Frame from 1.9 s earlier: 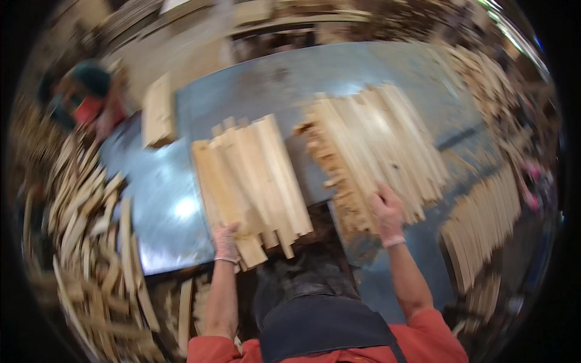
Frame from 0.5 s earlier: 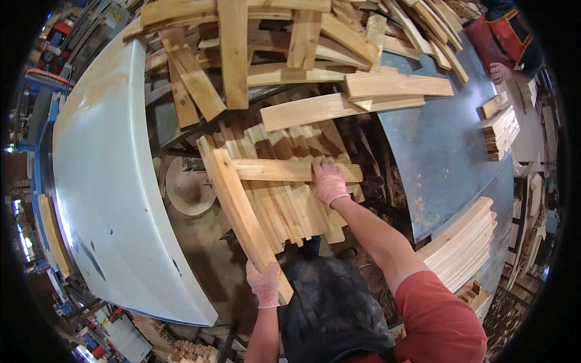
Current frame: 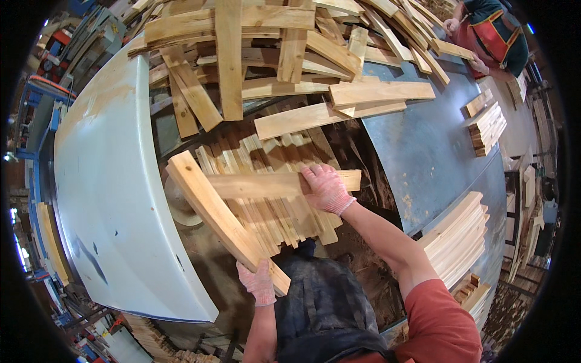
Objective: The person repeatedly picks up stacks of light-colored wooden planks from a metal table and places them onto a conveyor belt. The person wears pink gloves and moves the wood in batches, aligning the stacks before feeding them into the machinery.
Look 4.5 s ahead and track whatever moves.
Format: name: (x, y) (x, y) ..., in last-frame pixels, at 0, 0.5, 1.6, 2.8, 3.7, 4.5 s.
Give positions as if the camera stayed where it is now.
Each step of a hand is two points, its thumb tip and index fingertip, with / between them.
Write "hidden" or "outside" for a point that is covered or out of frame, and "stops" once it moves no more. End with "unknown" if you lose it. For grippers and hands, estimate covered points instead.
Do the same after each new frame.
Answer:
small bunch of tan curved planks: (223, 223) (234, 203) (252, 204) (252, 204) hidden hidden
single tan wooden plank: (280, 185) (327, 229) (483, 252) (468, 255) outside (99, 293)
stack of pale wooden planks: (457, 240) (457, 240) (451, 249) (430, 250) (317, 283) (120, 264)
left hand: (264, 260)/(245, 251) (267, 232)/(244, 225) (433, 251)/(434, 241) (440, 230)/(430, 223) (245, 337)/(228, 297) (98, 284)/(93, 267)
right hand: (308, 190)/(305, 166) (342, 253)/(359, 224) (443, 273)/(441, 266) (445, 276)/(440, 270) (399, 322)/(388, 289) (135, 256)/(136, 246)

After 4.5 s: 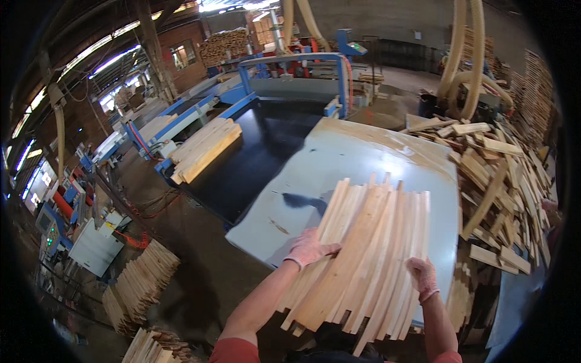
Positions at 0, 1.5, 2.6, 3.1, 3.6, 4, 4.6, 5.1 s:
single tan wooden plank: (350, 256) (235, 156) hidden hidden hidden hidden hidden hidden
stack of pale wooden planks: (365, 257) (235, 164) (240, 166) (240, 166) (240, 166) (240, 166) (240, 166) hidden
left hand: (343, 249)/(322, 232) (233, 152)/(239, 151) (195, 220)/(207, 231) (209, 257)/(216, 266) (289, 313)/(282, 311) (295, 357)/(288, 354) outside outside
right hand: (415, 261)/(415, 256) (254, 163)/(265, 174) (243, 203)/(252, 206) (250, 316)/(246, 314) (234, 358)/(232, 353) outside/(233, 361) outside unknown

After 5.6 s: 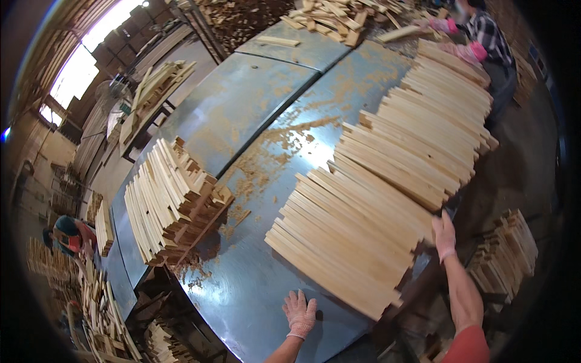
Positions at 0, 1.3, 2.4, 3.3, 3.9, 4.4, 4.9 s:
stack of pale wooden planks: (350, 238) (328, 281) outside hidden hidden hidden hidden
left hand: (315, 302)/(300, 292) (280, 314)/(287, 310) unknown
right hand: (437, 222)/(443, 214) (368, 273)/(366, 266) outside unknown

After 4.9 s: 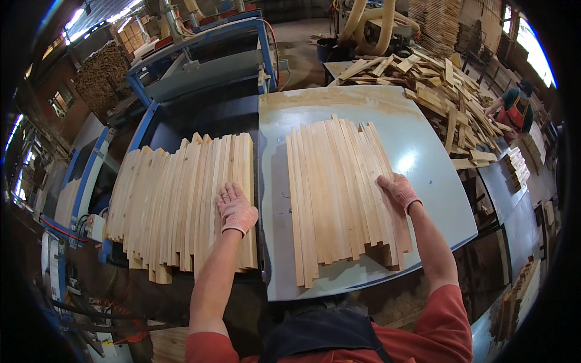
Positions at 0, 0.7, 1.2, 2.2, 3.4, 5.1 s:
left hand: (254, 207)/(235, 183) (114, 232)/(96, 223) (104, 228)/(90, 219) (120, 258)/(128, 255) (216, 314)/(216, 311) (248, 308)/(247, 309)
right hand: (382, 180)/(391, 181) (306, 217)/(315, 189) (302, 219)/(298, 198) (275, 188)/(275, 191) (277, 200)/(288, 188) (327, 331)/(330, 329)

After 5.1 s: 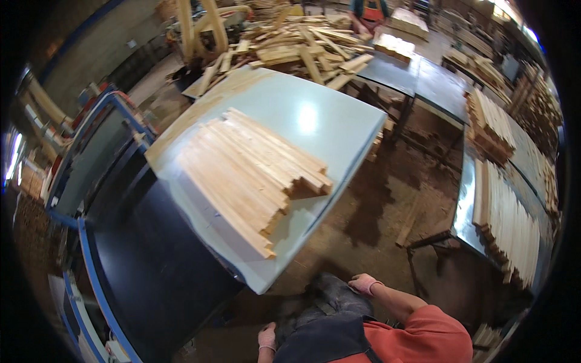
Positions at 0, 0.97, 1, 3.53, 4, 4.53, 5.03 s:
stack of pale wooden planks: (250, 174) (260, 159) (260, 159) hidden hidden hidden hidden
left hand: (274, 321)/(275, 323) (247, 256)/(236, 241) (249, 252)/(236, 236) (301, 285)/(302, 288) (349, 257)/(343, 261) (425, 207)/(422, 210) (466, 219)/(458, 212)
right hand: (347, 285)/(351, 281) (281, 124)/(292, 126) (280, 123)/(291, 126) (400, 294)/(401, 291) (406, 294)/(402, 296) (451, 282)/(446, 287) (501, 275)/(509, 276)

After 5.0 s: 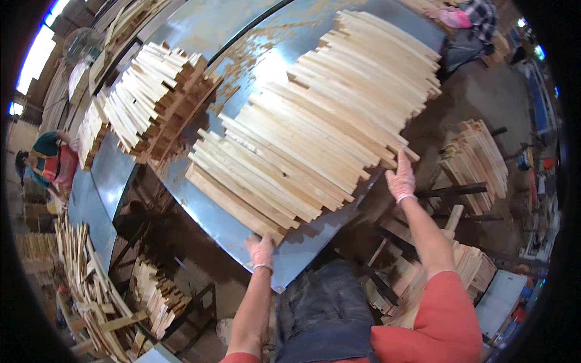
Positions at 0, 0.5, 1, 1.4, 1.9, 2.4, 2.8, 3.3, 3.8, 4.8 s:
stack of pale planks with a dark knot: (277, 168) (290, 155) (275, 167) (268, 181) (263, 172) (275, 199) (243, 245) (204, 353) outside outside
left hand: (269, 234)/(257, 235) (272, 221)/(271, 218) (252, 230)/(250, 227) (219, 230)/(217, 226) (212, 207)/(215, 203) (238, 237)/(246, 232) (226, 295)/(225, 279) outside outside outside
right hand: (390, 170)/(403, 149) (384, 170)/(397, 149) (361, 201)/(371, 185) (344, 171)/(348, 160) (312, 143)/(314, 135) (330, 166)/(325, 168) (305, 194)/(298, 191) (186, 337)/(179, 323) outside outside

